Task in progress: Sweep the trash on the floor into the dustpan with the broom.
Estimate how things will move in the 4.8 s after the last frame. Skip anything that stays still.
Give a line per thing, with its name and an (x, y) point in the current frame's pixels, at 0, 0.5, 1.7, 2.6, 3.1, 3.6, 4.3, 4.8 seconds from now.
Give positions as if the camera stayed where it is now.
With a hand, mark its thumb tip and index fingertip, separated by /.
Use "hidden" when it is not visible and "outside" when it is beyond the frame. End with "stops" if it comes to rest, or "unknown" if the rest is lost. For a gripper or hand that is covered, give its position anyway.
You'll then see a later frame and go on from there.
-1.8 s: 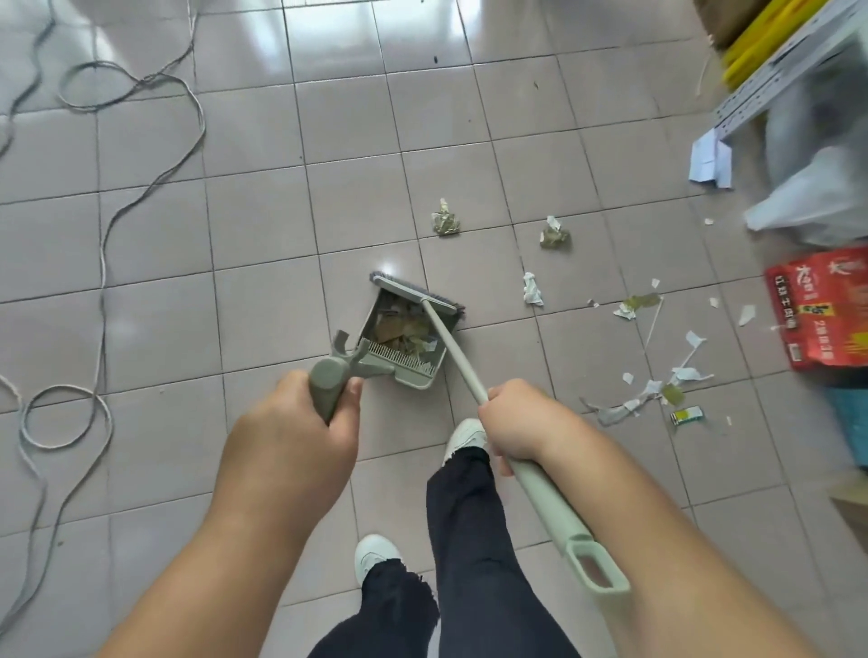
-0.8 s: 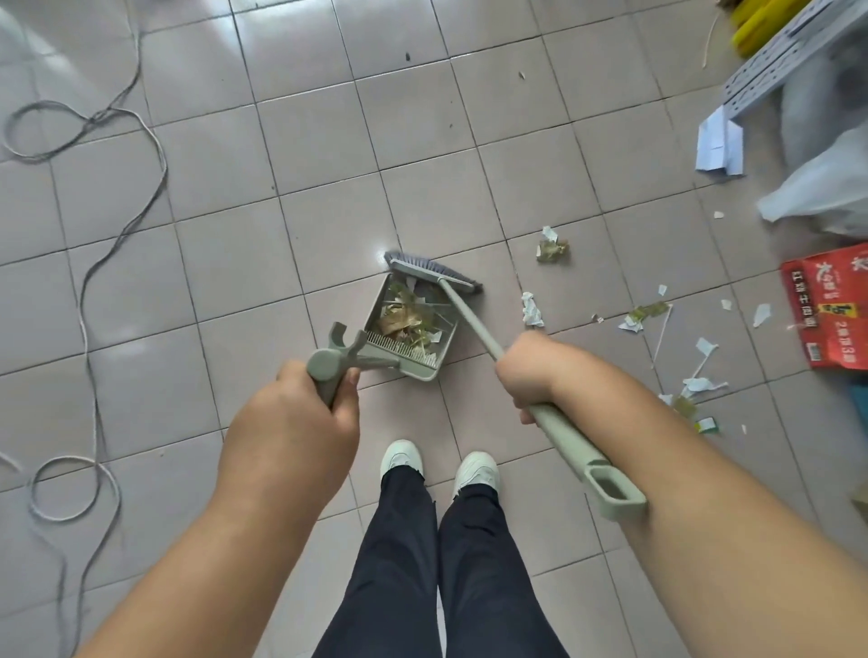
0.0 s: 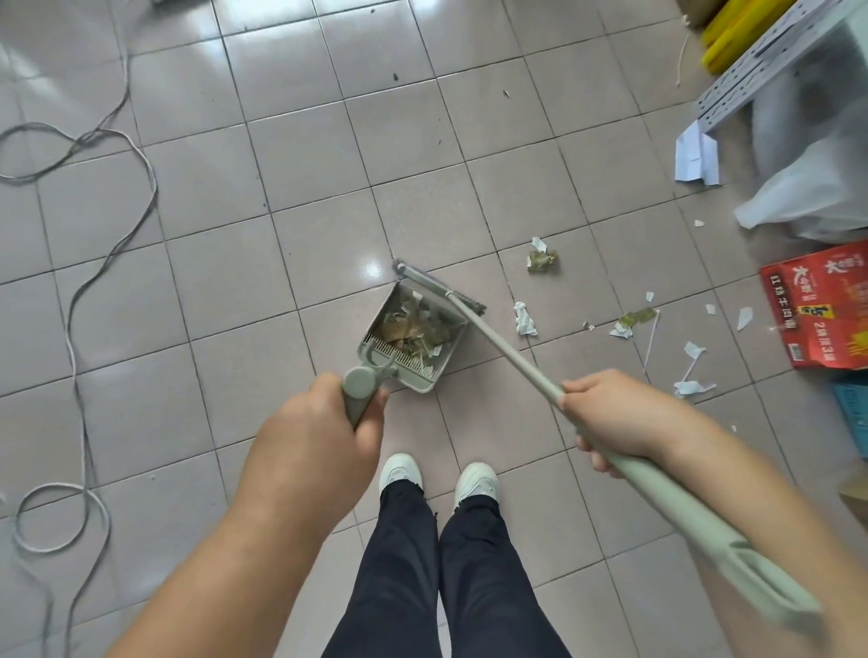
green long-handled broom: (532, 373) (597, 308) (576, 389) (532, 404) (495, 372) (539, 427) (507, 504) (652, 590)
green long-handled dustpan: (411, 339) (454, 336) (442, 346) (409, 395) (415, 451) (437, 465) (436, 513) (602, 570)
crumpled olive paper wad: (541, 259) (540, 260) (432, 304) hidden hidden hidden hidden hidden
crumpled white tissue: (525, 320) (525, 320) (496, 339) (449, 347) (436, 354) (432, 358) hidden hidden
left hand: (379, 379)/(350, 404) (443, 352)/(406, 373) (378, 371)/(345, 399) (376, 443)/(340, 468) (376, 495)/(348, 525) (370, 518)/(344, 537) (429, 530)/(401, 556) (572, 581)/(525, 608)
right hand: (568, 400)/(547, 408) (619, 336)/(603, 339) (615, 427)/(591, 425) (579, 434)/(562, 433) (517, 406)/(512, 401) (576, 460)/(571, 469) (541, 548)/(528, 548) (682, 644)/(666, 632)

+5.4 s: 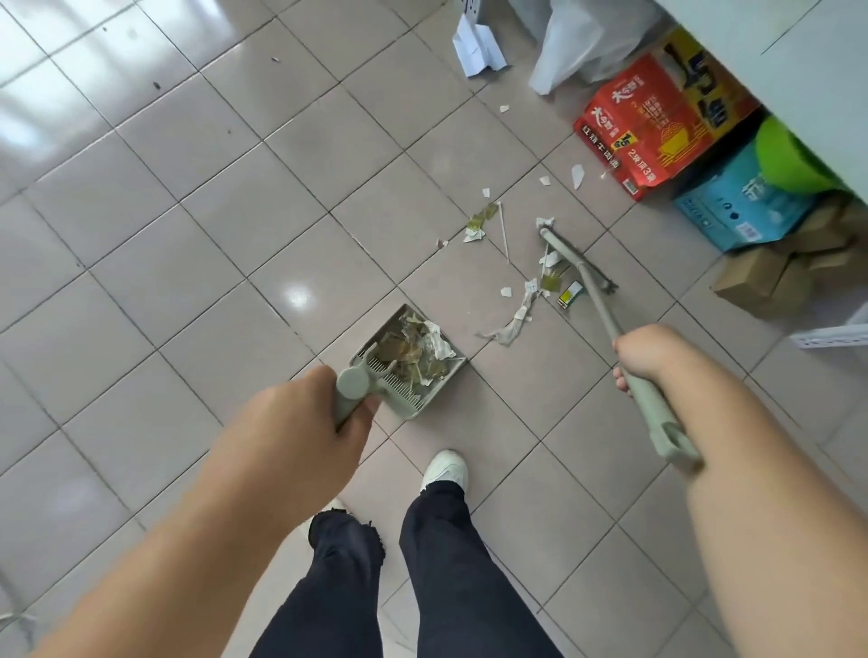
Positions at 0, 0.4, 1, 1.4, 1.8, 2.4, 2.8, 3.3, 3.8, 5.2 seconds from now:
green long-handled broom: (606, 317) (572, 364) (511, 383) (453, 395) (492, 386) (455, 375) (523, 415) (501, 284) (457, 384) (396, 471)
green long-handled dustpan: (410, 361) (415, 361) (374, 373) (353, 373) (338, 369) (349, 417) (359, 441) (325, 422) (320, 409) (236, 467)
small green and yellow wrapper: (571, 293) (526, 304) (456, 320) (444, 320) (430, 327) (431, 331) (412, 339) (392, 333) (395, 326) hidden
twisted white paper strip: (513, 326) (513, 326) (465, 359) (427, 382) (427, 382) (427, 382) (427, 382) (427, 382) (427, 382) hidden
thin white stick: (503, 229) (503, 229) (410, 269) (327, 322) stops
olive and white paper scrap: (477, 224) (477, 224) (477, 224) (477, 224) (477, 224) (477, 224) (477, 224) (477, 224) (393, 294) hidden
left hand: (374, 379)/(329, 414) (327, 408)/(283, 441) (301, 421)/(252, 453) (295, 420)/(251, 453) (305, 407)/(263, 435) (314, 423)/(268, 463) (289, 482)/(260, 514) (264, 486)/(242, 516) (271, 460)/(248, 492) (202, 535)/(172, 567)
right hand: (621, 349)/(613, 361) (587, 400)/(572, 398) (538, 423)/(524, 426) (467, 439)/(464, 436) (522, 413)/(504, 414) (474, 414)/(474, 406) (556, 438)/(543, 426) (518, 309)/(512, 317) (486, 415)/(473, 424) (424, 522)/(405, 526)

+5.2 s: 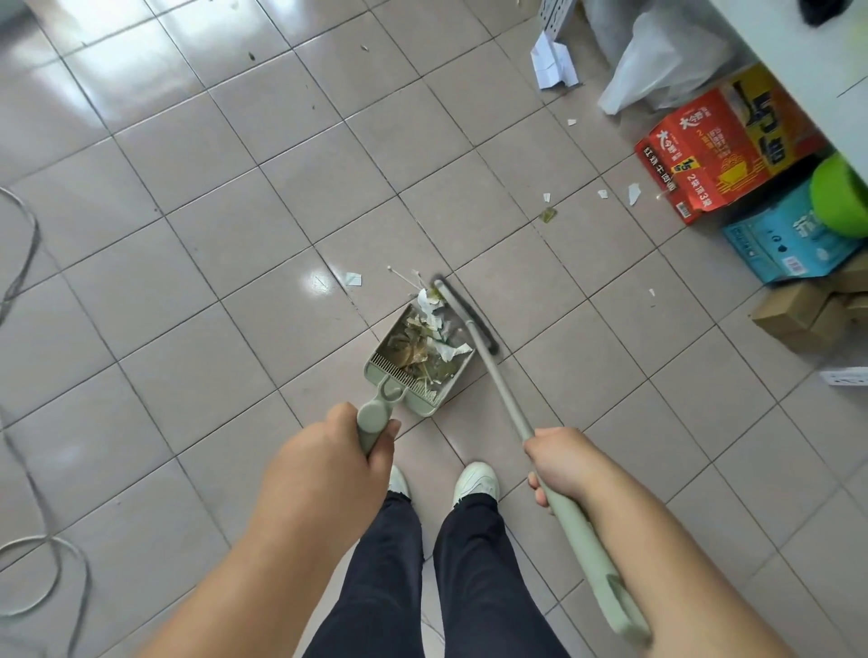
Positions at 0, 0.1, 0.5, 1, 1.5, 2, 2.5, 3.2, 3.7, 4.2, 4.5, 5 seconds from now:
green long-handled broom: (513, 406) (502, 408) (505, 368) (414, 389) (382, 350) (398, 395) (463, 481) (470, 635) outside outside outside (415, 631)
green long-handled dustpan: (419, 358) (415, 360) (376, 370) (293, 385) (251, 391) (255, 398) (345, 545) outside outside outside outside outside
thin white stick: (404, 278) (396, 274) (354, 298) (346, 318) (360, 339) (370, 354) (377, 365) (377, 420) (377, 420) (377, 420) (377, 420) hidden
left hand: (390, 410)/(356, 437) (389, 409)/(354, 437) (340, 426)/(312, 461) (257, 446)/(234, 487) (222, 458)/(209, 488) (230, 465)/(217, 497) (344, 624)/outside outside outside outside outside outside
right hand: (539, 452)/(519, 456) (537, 455)/(516, 461) (536, 406)/(518, 415) (452, 413)/(447, 428) (411, 384)/(406, 398) (438, 417)/(426, 422) (509, 498)/(493, 499) outside outside outside outside (452, 657)/outside

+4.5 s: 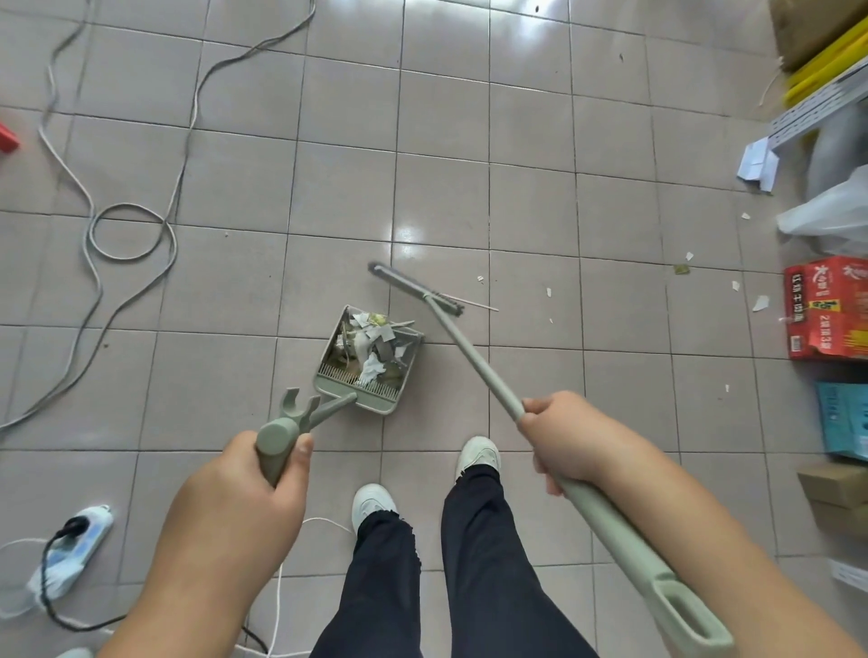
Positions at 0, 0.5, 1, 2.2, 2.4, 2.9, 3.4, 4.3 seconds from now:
green long-handled broom: (494, 383) (513, 369) (539, 354) (752, 332) (738, 305) (745, 322) (695, 327) outside
green long-handled dustpan: (368, 361) (426, 343) (456, 331) (713, 262) (717, 254) (717, 237) (725, 228) outside
left hand: (306, 429)/(284, 470) (390, 397)/(357, 426) (415, 380)/(380, 403) (684, 275)/(640, 291) (680, 269)/(641, 287) (695, 255)/(650, 269) (716, 252)/(672, 263) outside
right hand: (524, 426)/(514, 432) (531, 403)/(525, 406) (561, 397)/(551, 401) (784, 377)/(763, 386) (757, 342)/(734, 350) (777, 353)/(749, 359) (706, 361)/(689, 368) outside

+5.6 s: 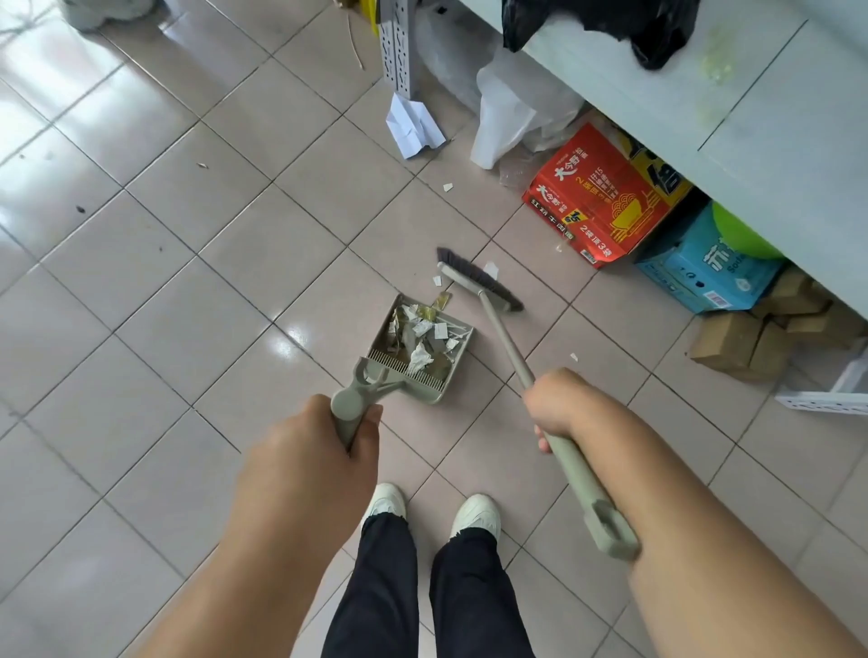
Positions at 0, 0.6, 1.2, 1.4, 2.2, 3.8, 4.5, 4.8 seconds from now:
green long-handled broom: (518, 362) (493, 356) (488, 383) (472, 428) (619, 465) (470, 226) (476, 201) (471, 149)
green long-handled dustpan: (419, 349) (394, 379) (392, 396) (397, 397) (500, 386) (385, 231) (382, 140) (355, 111)
left hand: (369, 391)/(337, 439) (345, 427)/(312, 476) (348, 435)/(311, 481) (347, 431)/(313, 477) (454, 411)/(414, 449) (358, 258)/(329, 300) (344, 165)/(321, 211) (322, 137)/(304, 180)
right hand: (539, 401)/(534, 407) (508, 382)/(503, 388) (506, 425)/(497, 427) (499, 468)/(491, 469) (627, 501)/(613, 510) (488, 236)/(490, 245) (506, 217)/(499, 234) (503, 162)/(489, 178)

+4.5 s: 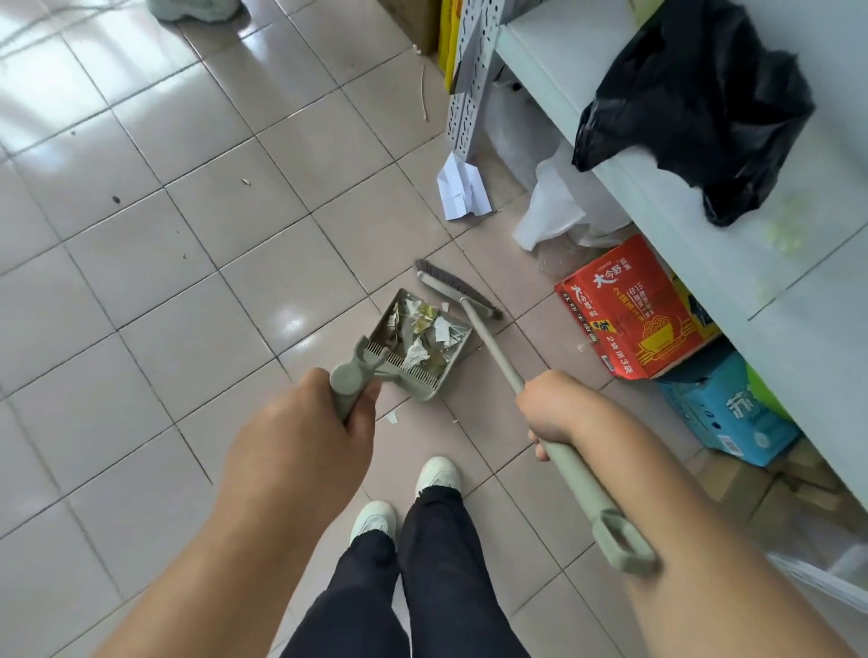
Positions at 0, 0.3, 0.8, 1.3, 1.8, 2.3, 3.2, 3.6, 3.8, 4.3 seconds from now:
green long-handled broom: (506, 368) (513, 330) (469, 231) (498, 281) (457, 296) (456, 396) (418, 409) (363, 487) (333, 529) (275, 628)
green long-handled dustpan: (419, 345) (397, 311) (375, 255) (368, 245) (362, 276) (315, 397) (236, 483) (116, 592) outside outside
folded white paper sheet: (462, 189) (462, 189) (462, 189) (430, 238) (423, 252) (412, 300) (390, 346) (385, 348) (382, 349) (356, 394)
left hand: (370, 373)/(335, 409) (355, 336)/(324, 380) (350, 259)/(320, 302) (350, 249)/(317, 290) (329, 291)/(301, 332) (258, 390)/(227, 437) (126, 537)/(100, 593) outside outside outside
right hand: (533, 401)/(522, 407) (543, 357)/(524, 366) (484, 252)/(484, 259) (532, 297)/(512, 306) (473, 320)/(474, 327) (478, 417)/(466, 408) (437, 451)/(435, 450) unknown

